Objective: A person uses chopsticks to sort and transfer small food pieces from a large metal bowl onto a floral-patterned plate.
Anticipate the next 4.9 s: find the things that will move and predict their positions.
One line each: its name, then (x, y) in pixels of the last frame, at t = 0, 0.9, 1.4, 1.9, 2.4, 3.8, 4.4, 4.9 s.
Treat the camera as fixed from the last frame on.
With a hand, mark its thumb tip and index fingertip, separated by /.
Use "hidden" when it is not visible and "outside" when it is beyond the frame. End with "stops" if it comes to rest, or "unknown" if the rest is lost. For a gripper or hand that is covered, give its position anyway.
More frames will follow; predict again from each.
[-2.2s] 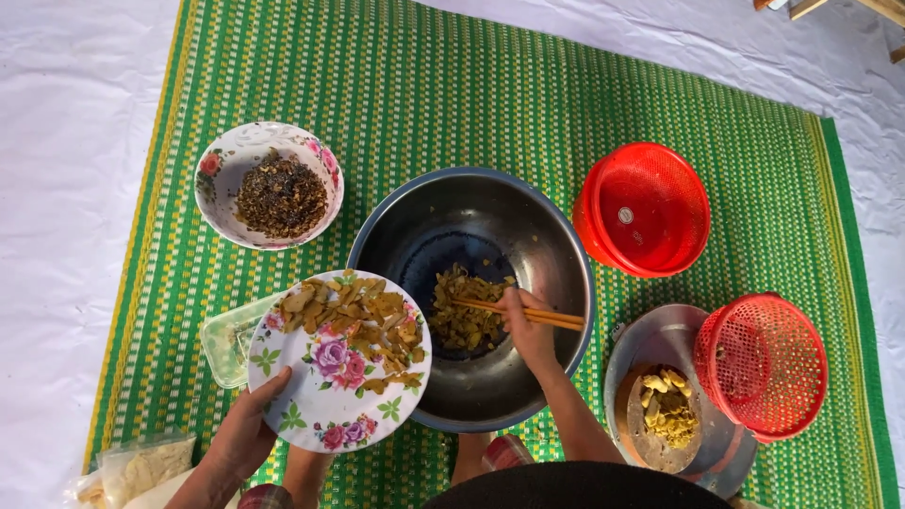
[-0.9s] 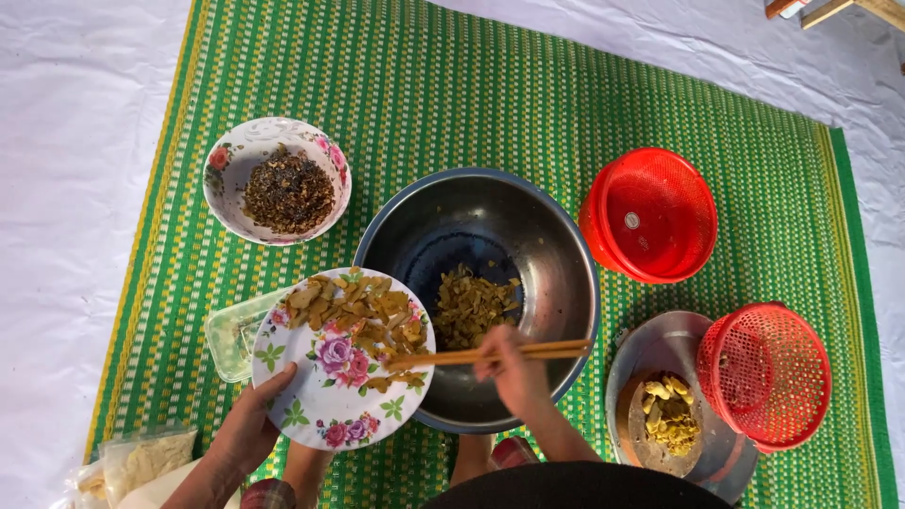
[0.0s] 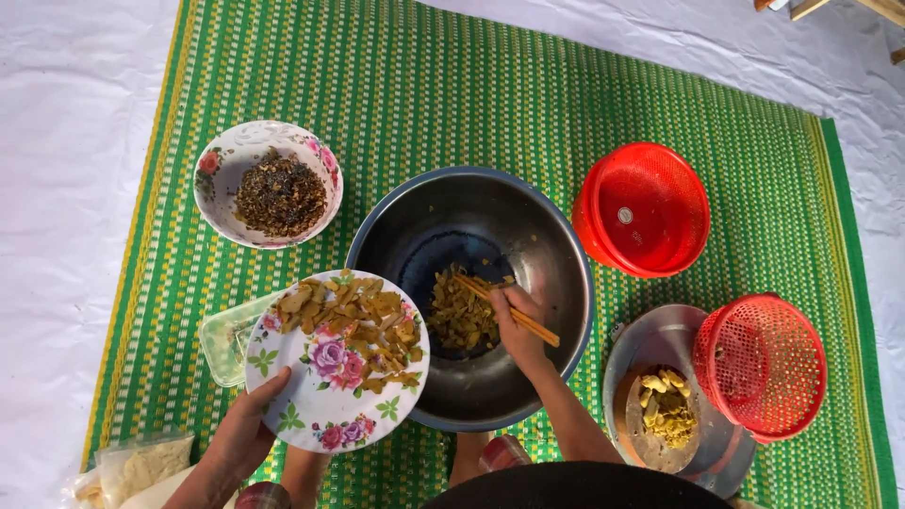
pair of wooden chopsticks: (509, 311) (517, 328) (459, 372) (440, 400) (542, 342) (445, 372) (538, 336) (547, 327)
right hand: (494, 292)/(501, 316) (547, 301)/(524, 322) (457, 363)/(435, 373) (415, 409)/(412, 398) (522, 323)/(520, 342) (419, 371)/(413, 368) (516, 319)/(514, 327) (547, 307)/(522, 322)

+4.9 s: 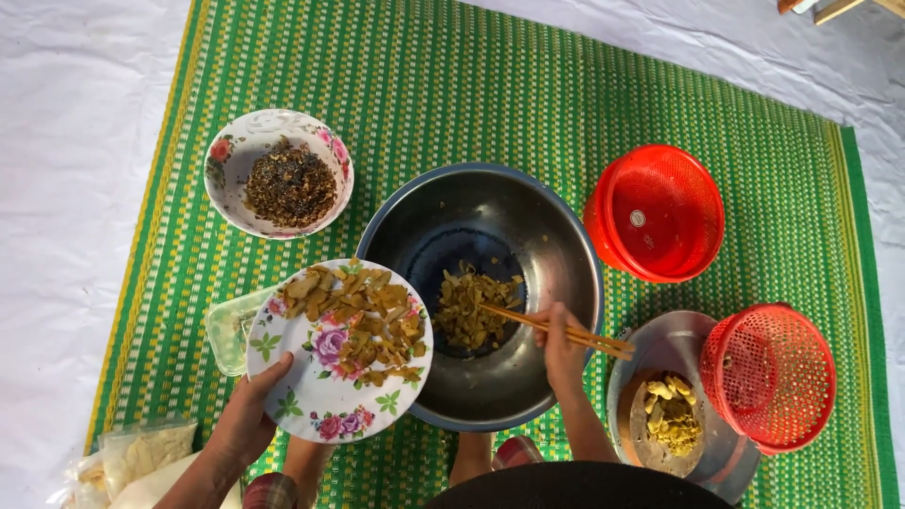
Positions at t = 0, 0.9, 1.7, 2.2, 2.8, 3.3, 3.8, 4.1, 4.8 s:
pair of wooden chopsticks: (556, 328) (562, 334) (538, 347) (533, 342) (475, 351) (553, 333) (560, 334) (563, 336) (476, 348)
right hand: (556, 308)/(530, 321) (572, 308)/(550, 326) (537, 333)/(514, 345) (523, 322)/(513, 336) (479, 340)/(465, 354) (551, 314)/(527, 331) (559, 314)/(541, 326) (587, 311)/(554, 332) (469, 336)/(455, 349)

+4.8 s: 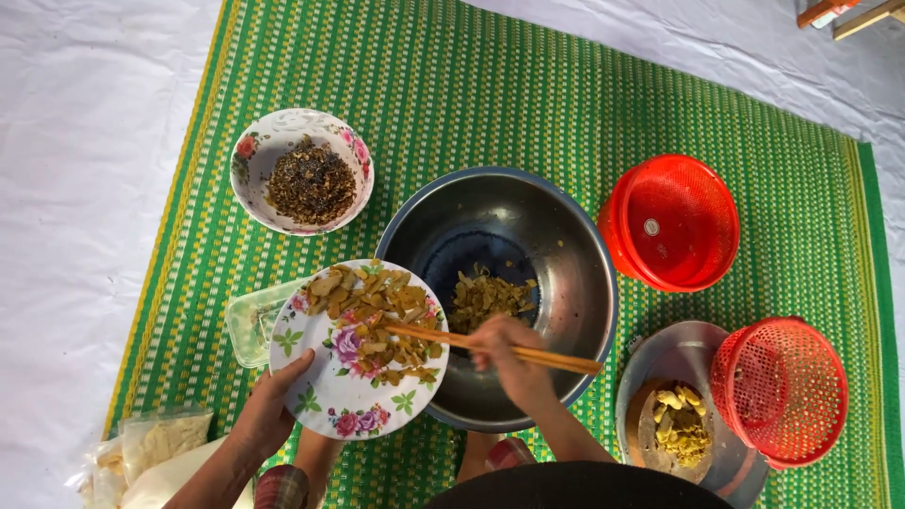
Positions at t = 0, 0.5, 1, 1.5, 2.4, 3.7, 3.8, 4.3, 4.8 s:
pair of wooden chopsticks: (492, 348) (553, 337) (574, 332) (448, 381) (564, 335) (547, 322) (558, 318) (542, 337) (471, 364)
right hand: (486, 336)/(471, 348) (538, 318)/(533, 331) (595, 309)/(560, 327) (428, 381)/(416, 375) (560, 317)/(539, 321) (537, 307)/(531, 322) (557, 303)/(542, 307) (560, 314)/(530, 332) (459, 357)/(446, 367)

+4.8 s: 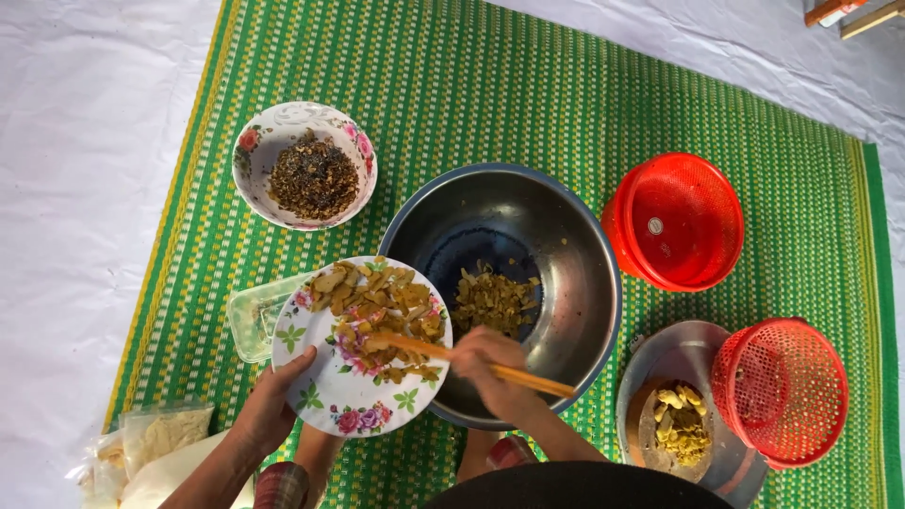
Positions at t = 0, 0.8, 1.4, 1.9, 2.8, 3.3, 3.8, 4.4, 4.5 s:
pair of wooden chopsticks: (474, 363) (573, 331) (514, 373) (510, 390) (512, 404) (600, 338) (581, 332) (594, 331) (598, 335)
right hand: (462, 356)/(448, 366) (571, 312)/(551, 315) (511, 361)/(497, 377) (501, 379)/(479, 387) (487, 402)/(478, 400) (581, 314)/(576, 337) (569, 310)/(568, 331) (592, 307)/(569, 322) (607, 308)/(576, 327)

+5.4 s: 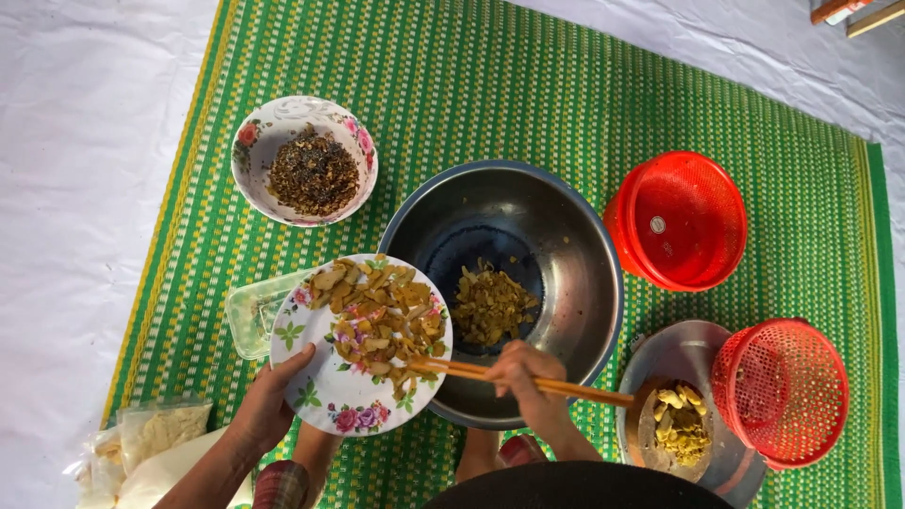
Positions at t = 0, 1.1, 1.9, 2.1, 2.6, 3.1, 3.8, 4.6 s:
pair of wooden chopsticks: (520, 380) (470, 403) (560, 314) (579, 311) (526, 355) (502, 361) (538, 328) (523, 334)
right hand: (509, 366)/(488, 379) (442, 413)/(448, 402) (546, 299)/(542, 302) (575, 290)/(557, 302) (537, 332)/(502, 352) (490, 346)/(475, 353) (507, 309)/(507, 310) (538, 312)/(502, 334)

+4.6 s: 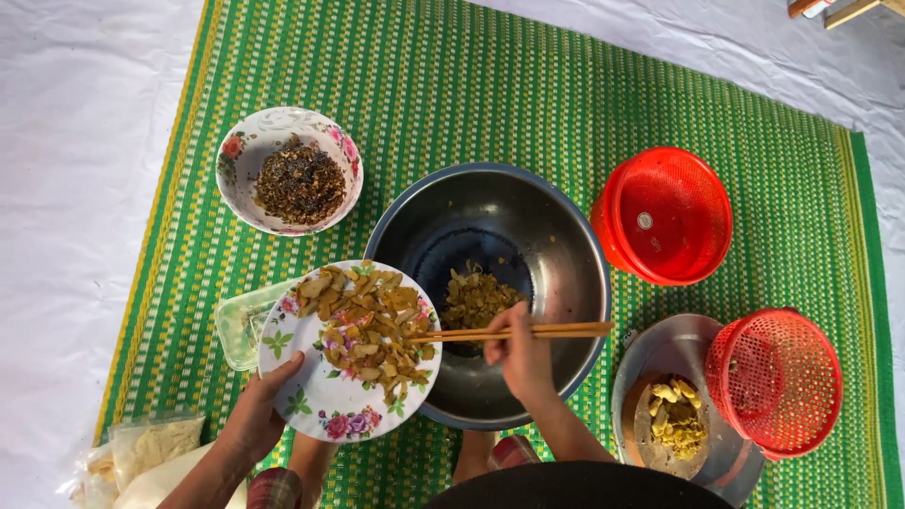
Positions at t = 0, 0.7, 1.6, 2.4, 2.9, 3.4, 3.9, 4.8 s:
pair of wooden chopsticks: (509, 334) (470, 353) (532, 306) (468, 291) (500, 283) (518, 294) (550, 285) (432, 324)
right hand: (523, 311)/(489, 334) (443, 347)/(435, 340) (515, 284)/(508, 300) (454, 268)/(437, 298) (488, 259)/(469, 289) (479, 282)/(486, 290) (541, 265)/(523, 283) (410, 316)/(400, 325)

